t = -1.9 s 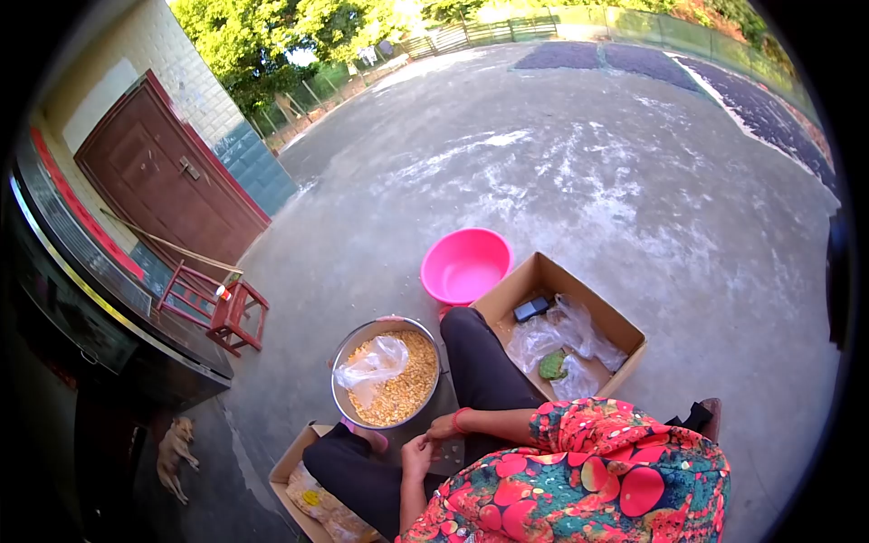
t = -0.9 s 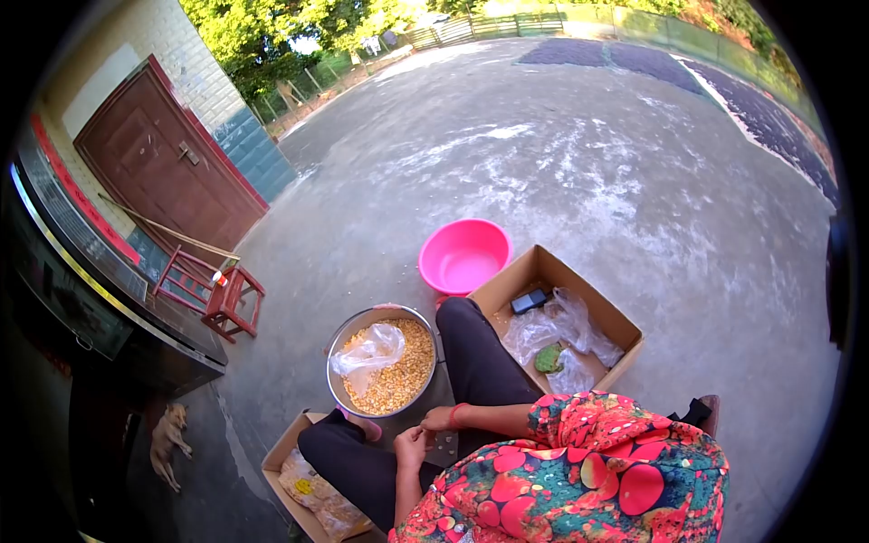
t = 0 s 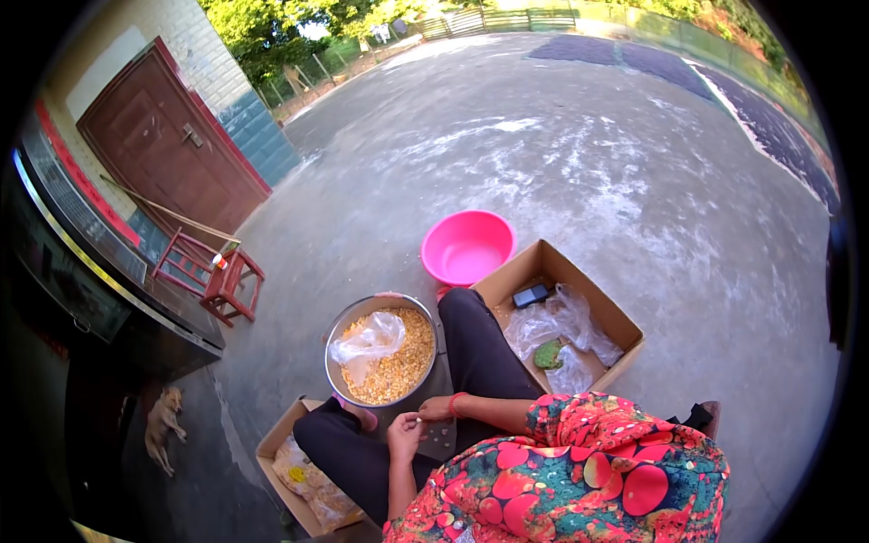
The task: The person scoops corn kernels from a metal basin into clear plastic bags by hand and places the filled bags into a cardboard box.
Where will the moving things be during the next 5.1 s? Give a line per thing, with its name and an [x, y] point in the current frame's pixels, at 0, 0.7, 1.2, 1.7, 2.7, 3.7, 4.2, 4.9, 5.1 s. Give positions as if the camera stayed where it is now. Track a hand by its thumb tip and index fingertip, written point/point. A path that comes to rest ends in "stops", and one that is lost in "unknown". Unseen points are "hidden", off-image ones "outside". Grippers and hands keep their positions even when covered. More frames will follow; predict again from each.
right hand: [419, 417]/[427, 424] [420, 417]/[428, 423] [424, 423]/[432, 420] [437, 426]/[432, 414] [427, 428]/[426, 421] [421, 421]/[425, 423] [420, 401]/[420, 401] [418, 402]/[418, 401] [417, 422]/[425, 419]

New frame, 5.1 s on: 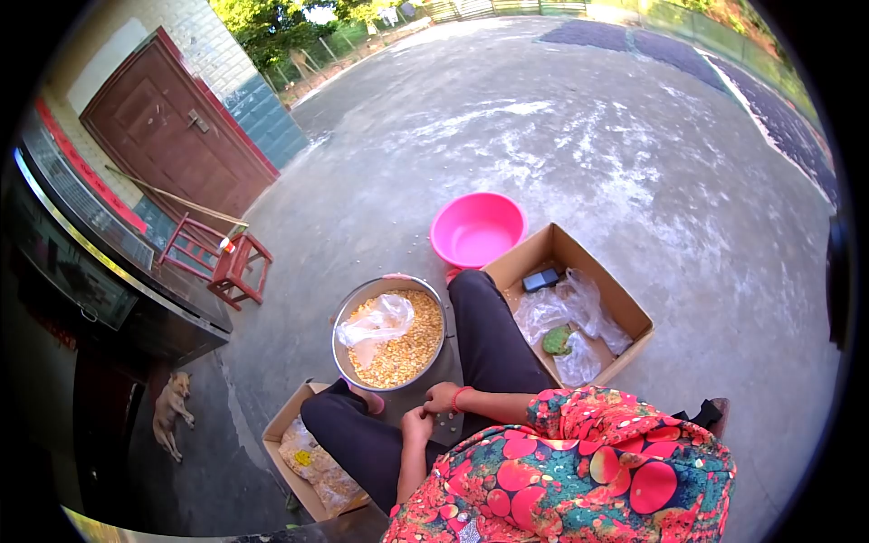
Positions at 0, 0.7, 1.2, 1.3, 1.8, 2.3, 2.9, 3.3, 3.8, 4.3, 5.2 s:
small lotus seed: [424, 410] [424, 406] [424, 404] [424, 404] [423, 401] [422, 399] [418, 397] [422, 404] [420, 398] [416, 393] [426, 405]
left hand: [431, 411]/[431, 415] [432, 408]/[432, 406] [431, 408]/[429, 408] [432, 408]/[429, 408] [425, 404]/[426, 398] [421, 402]/[423, 398] [417, 399]/[417, 395] [419, 404]/[424, 404] [419, 400]/[423, 398] [413, 397]/[415, 396] [433, 411]/[427, 404]
right hand: [424, 407]/[432, 404] [415, 414]/[438, 417] [425, 406]/[436, 414] [425, 407]/[437, 414] [424, 402]/[433, 409] [422, 399]/[431, 409] [423, 398]/[428, 402] [427, 397]/[426, 395] [415, 394]/[429, 400] [413, 391]/[423, 400] [429, 401]/[426, 396]

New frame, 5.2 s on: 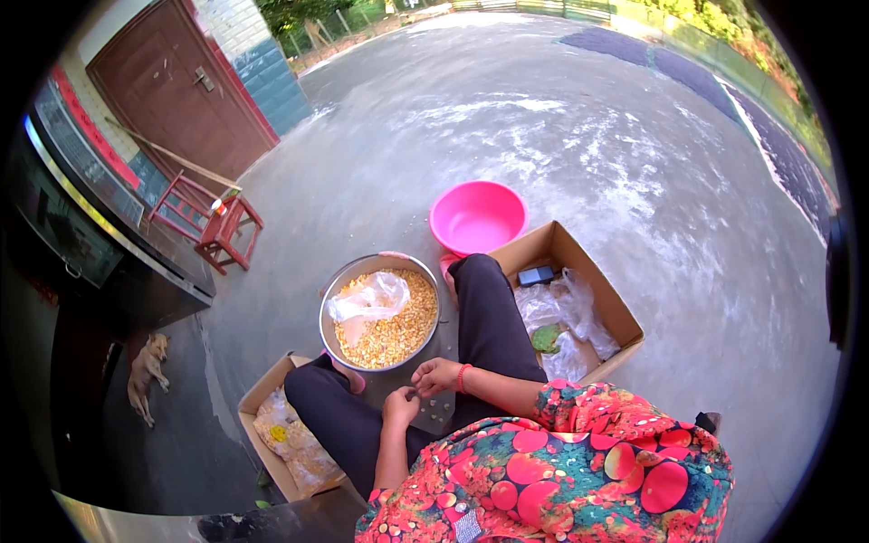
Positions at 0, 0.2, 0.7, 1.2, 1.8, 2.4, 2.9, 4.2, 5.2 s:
clear plastic bag: [369, 300] [369, 300] [369, 300] [369, 300] [369, 300] [369, 300] [369, 300] [368, 319] [393, 339]
small lotus seed: [413, 390] [414, 389] [427, 394] [324, 528] hidden hidden hidden hidden hidden
left hand: [419, 396]/[413, 388] [421, 396]/[418, 392] [431, 394]/[426, 395] [444, 393]/[444, 388] [446, 392]/[444, 388] [438, 390]/[432, 376] [349, 339]/[344, 331] [339, 298]/[345, 305] [372, 337]/[380, 331]
right hand: [417, 385]/[414, 380] [422, 382]/[413, 380] [427, 389]/[422, 396] [327, 451]/[287, 497] unknown

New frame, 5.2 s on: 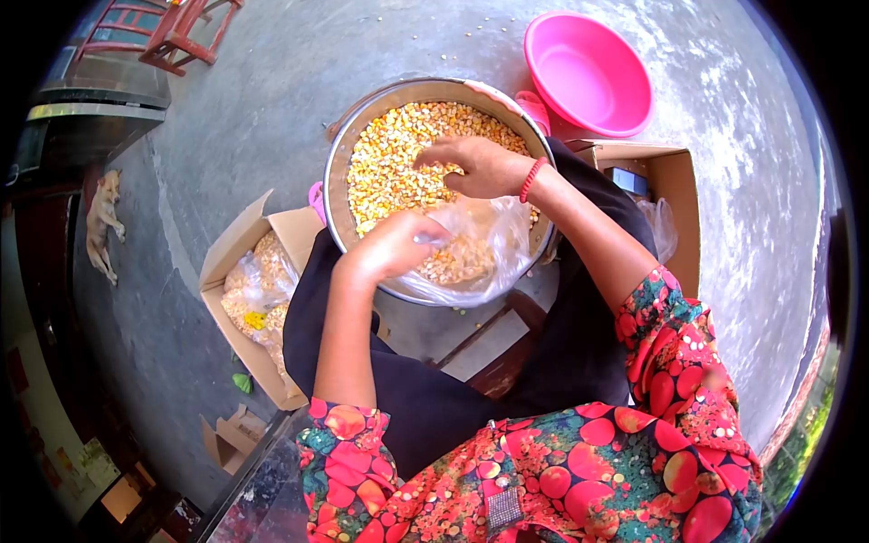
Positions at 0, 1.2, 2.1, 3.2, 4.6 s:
clear plastic bag: [462, 252] [454, 240] [452, 246] [454, 243] [462, 227]
left hand: [432, 251]/[445, 237] [417, 222]/[416, 210] [420, 237]/[434, 225] [405, 215]/[413, 205] [408, 194]/[421, 177]
right hand: [448, 174]/[425, 165] [462, 110]/[440, 129] [460, 148]/[448, 142] [423, 182]/[417, 194] [449, 155]/[442, 159]

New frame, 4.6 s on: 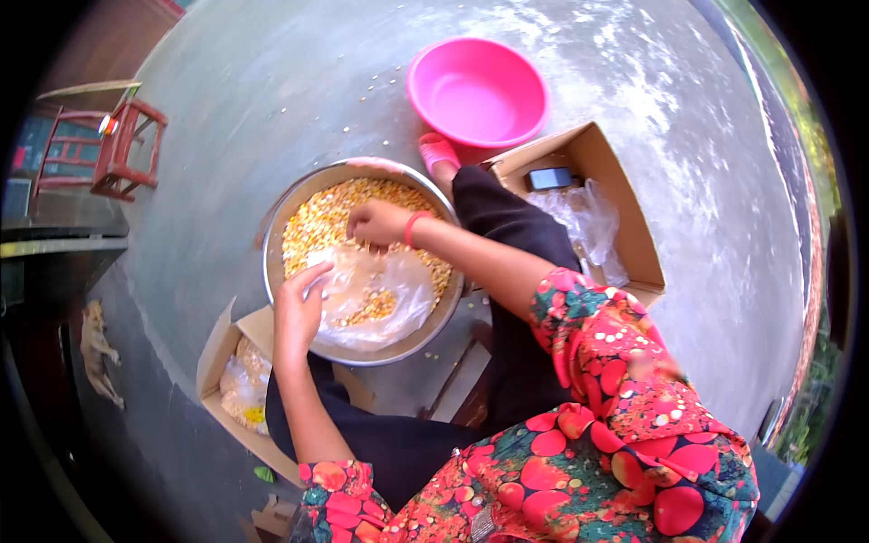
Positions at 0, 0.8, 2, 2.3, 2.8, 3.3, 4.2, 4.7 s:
clear plastic bag: [369, 297] [372, 307] [329, 291] [327, 275] [321, 266] [335, 257] [331, 249] [333, 249]
left hand: [322, 282]/[329, 264] [320, 301]/[322, 255] [276, 278]/[288, 264] [285, 267]/[285, 251] [283, 269]/[269, 232] [329, 286]/[308, 258] [294, 262]/[291, 239] [311, 274]/[300, 244]
right hand: [352, 233]/[350, 238] [357, 314]/[353, 320] [308, 232]/[312, 240] [310, 214]/[317, 221] [320, 252]/[308, 247] [343, 231]/[337, 227] [395, 291]/[387, 283] [382, 319]/[382, 321]

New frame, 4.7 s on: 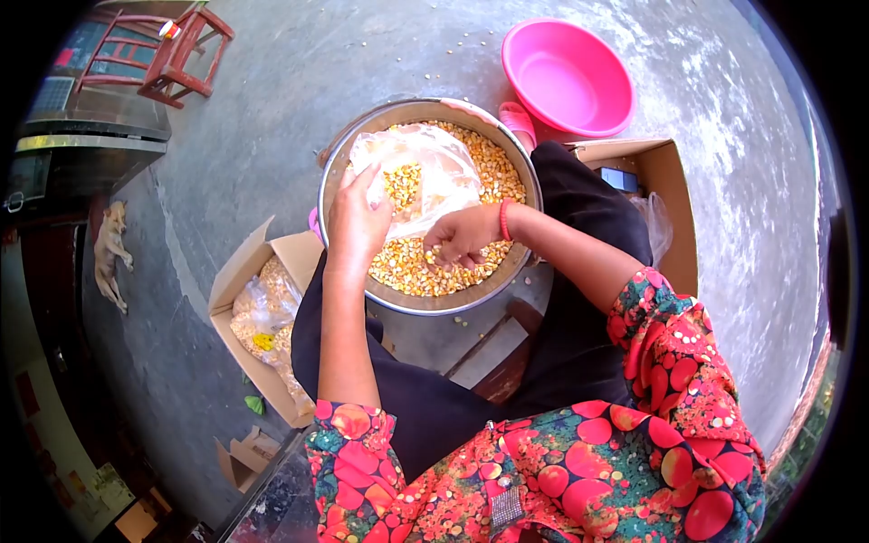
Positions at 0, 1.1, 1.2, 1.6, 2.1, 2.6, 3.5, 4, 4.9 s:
clear plastic bag: [414, 179] [430, 190] [431, 190] [420, 187] [418, 189] [422, 192] [429, 187] [427, 184] [427, 176]
left hand: [384, 199]/[378, 165] [385, 214]/[401, 174] [384, 214]/[405, 178] [379, 210]/[400, 191] [373, 200]/[369, 165] [383, 205]/[391, 185] [391, 203]/[386, 165] [388, 206]/[382, 163] [397, 215]/[388, 167]
right hand: [444, 266]/[442, 269] [439, 146]/[440, 140] [439, 135]/[442, 124] [436, 136]/[434, 132] [429, 155]/[432, 149] [427, 138]/[425, 138] [439, 281]/[429, 277] [425, 279]/[431, 288] [420, 167]/[416, 160]

